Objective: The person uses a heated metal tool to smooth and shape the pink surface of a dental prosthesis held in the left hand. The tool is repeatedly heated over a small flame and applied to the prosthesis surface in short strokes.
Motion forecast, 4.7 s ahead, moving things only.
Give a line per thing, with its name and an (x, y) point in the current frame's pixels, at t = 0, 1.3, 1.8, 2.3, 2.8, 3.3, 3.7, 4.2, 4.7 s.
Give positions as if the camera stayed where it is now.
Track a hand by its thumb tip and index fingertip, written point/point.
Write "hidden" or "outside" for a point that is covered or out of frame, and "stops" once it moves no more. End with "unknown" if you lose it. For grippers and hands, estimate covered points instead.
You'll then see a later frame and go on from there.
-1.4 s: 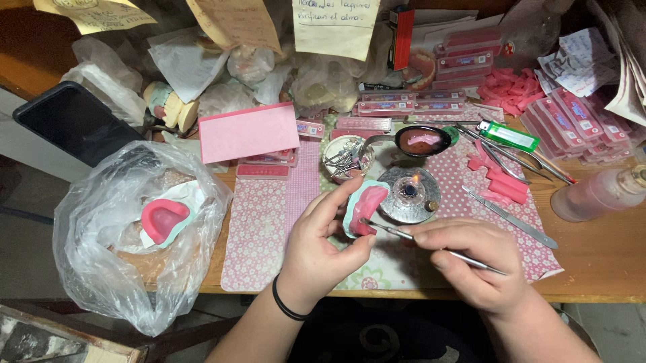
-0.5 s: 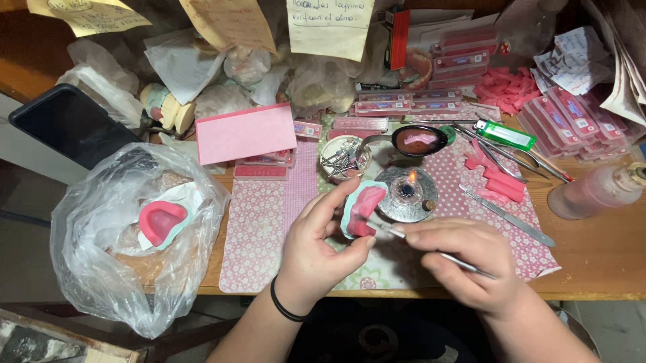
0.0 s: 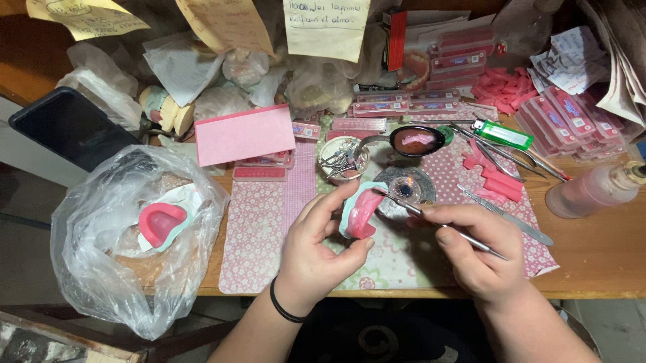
metal wax spatula: (440, 224) (472, 203) (472, 204) (471, 205) (471, 204) (439, 225) (432, 243) (431, 234) (435, 240)
right hand: (443, 234)/(431, 215) (468, 197)/(459, 194) (468, 197)/(461, 194) (467, 198)/(460, 196) (466, 198)/(458, 196) (455, 233)/(433, 223) (429, 250)/(409, 235) (432, 244)/(413, 228) (434, 251)/(415, 235)

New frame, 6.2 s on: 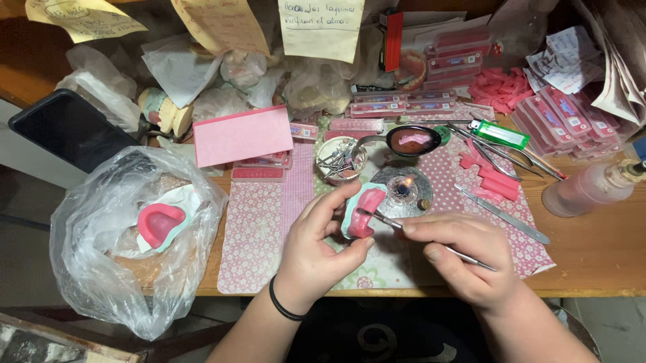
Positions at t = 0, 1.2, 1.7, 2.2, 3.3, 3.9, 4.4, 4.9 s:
pink wax denture on pale green cast: (362, 211) (365, 213) (362, 212) (360, 211) (351, 206) (350, 204) (357, 206) (359, 206)
metal wax spatula: (429, 238) (432, 245) (434, 244) (435, 230) (464, 204) (463, 206) (430, 228) (426, 239)
left hand: (366, 241)/(357, 188) (366, 243)/(359, 191) (365, 243)/(354, 188) (364, 243)/(352, 187) (356, 230)/(347, 178) (360, 236)/(346, 178) (368, 239)/(350, 188) (370, 239)/(350, 187)
right hand: (431, 251)/(410, 232) (435, 256)/(412, 242) (430, 256)/(411, 241) (438, 241)/(421, 220) (459, 198)/(445, 194) (458, 199)/(443, 197) (443, 241)/(423, 222) (427, 249)/(409, 227)

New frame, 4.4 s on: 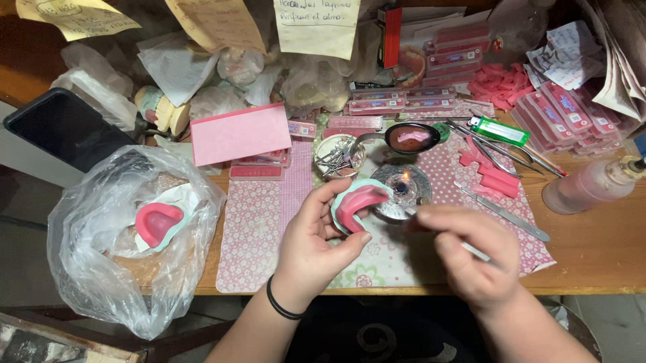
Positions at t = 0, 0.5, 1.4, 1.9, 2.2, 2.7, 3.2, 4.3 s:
metal wax spatula: (430, 226) (425, 237) (467, 203) (471, 201) (474, 169) (451, 203) (430, 229) (430, 232)
right hand: (443, 239)/(423, 220) (426, 247)/(408, 225) (463, 193)/(449, 193) (469, 196)/(455, 190) (476, 163)/(465, 158) (460, 206)/(442, 196) (434, 235)/(418, 223) (434, 245)/(418, 228)

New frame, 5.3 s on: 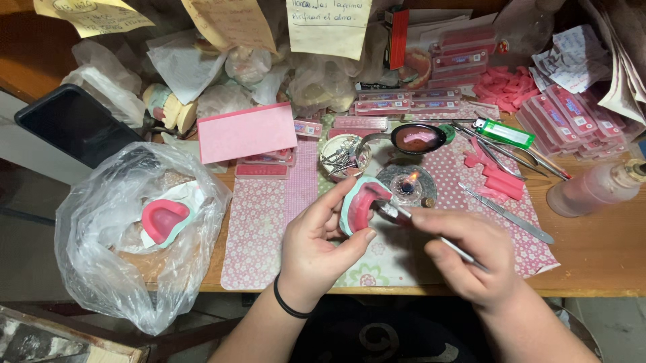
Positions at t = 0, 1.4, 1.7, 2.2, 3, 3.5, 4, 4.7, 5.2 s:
pink wax denture on pale green cast: (360, 205) (375, 217) (371, 224) (359, 247) (352, 217) (361, 212) (362, 217) stops
metal wax spatula: (432, 234) (438, 206) (438, 212) (417, 219) (470, 198) stops
left hand: (370, 234)/(350, 180) (375, 250)/(369, 194) (384, 274)/(374, 192) (395, 272)/(377, 212) (383, 249)/(363, 192) (394, 255)/(373, 185) (388, 252)/(374, 190) (383, 247)/(375, 192) (383, 247)/(376, 192)
right hand: (431, 248)/(419, 222) (403, 238)/(424, 223) (404, 238)/(428, 231) (393, 242)/(411, 235) (475, 193)/(457, 188) (482, 192)/(458, 188) stops

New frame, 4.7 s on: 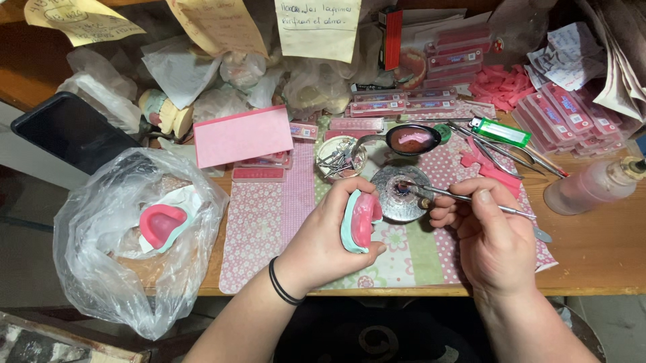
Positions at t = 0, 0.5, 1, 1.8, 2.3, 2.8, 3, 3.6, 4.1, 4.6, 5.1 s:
metal wax spatula: (466, 200) (467, 199) (468, 199) (468, 200) (443, 233) (434, 243) (437, 244) (443, 239) (439, 224) (435, 248) (437, 252)
right hand: (480, 192)/(458, 189) (482, 191)/(457, 190) (482, 192)/(458, 189) (482, 192)/(459, 189) (453, 241)/(428, 225) (442, 251)/(419, 238) (444, 253)/(420, 240) (450, 246)/(428, 234) (449, 232)/(427, 214) (442, 257)/(419, 242) (443, 262)/(421, 250)

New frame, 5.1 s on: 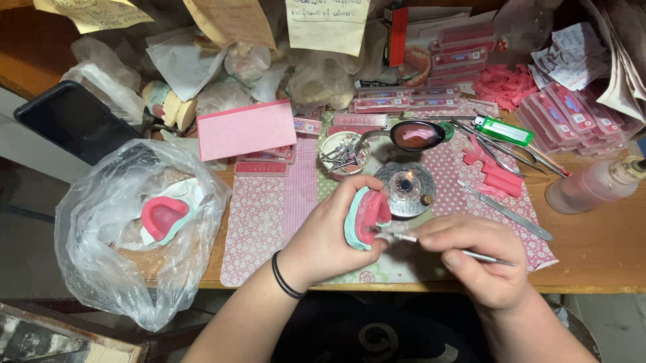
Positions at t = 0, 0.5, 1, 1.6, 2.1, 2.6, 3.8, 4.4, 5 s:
metal wax spatula: (441, 247) (468, 218) (482, 162) (433, 219) (434, 234) (480, 165) (439, 226) (429, 235) (442, 221)
right hand: (448, 257)/(425, 245) (462, 220)/(445, 206) (483, 156)/(472, 152) (439, 225)/(424, 217) (441, 242)/(424, 234) (481, 159)/(472, 154) (447, 234)/(431, 223) (436, 243)/(419, 232) (444, 229)/(428, 218)

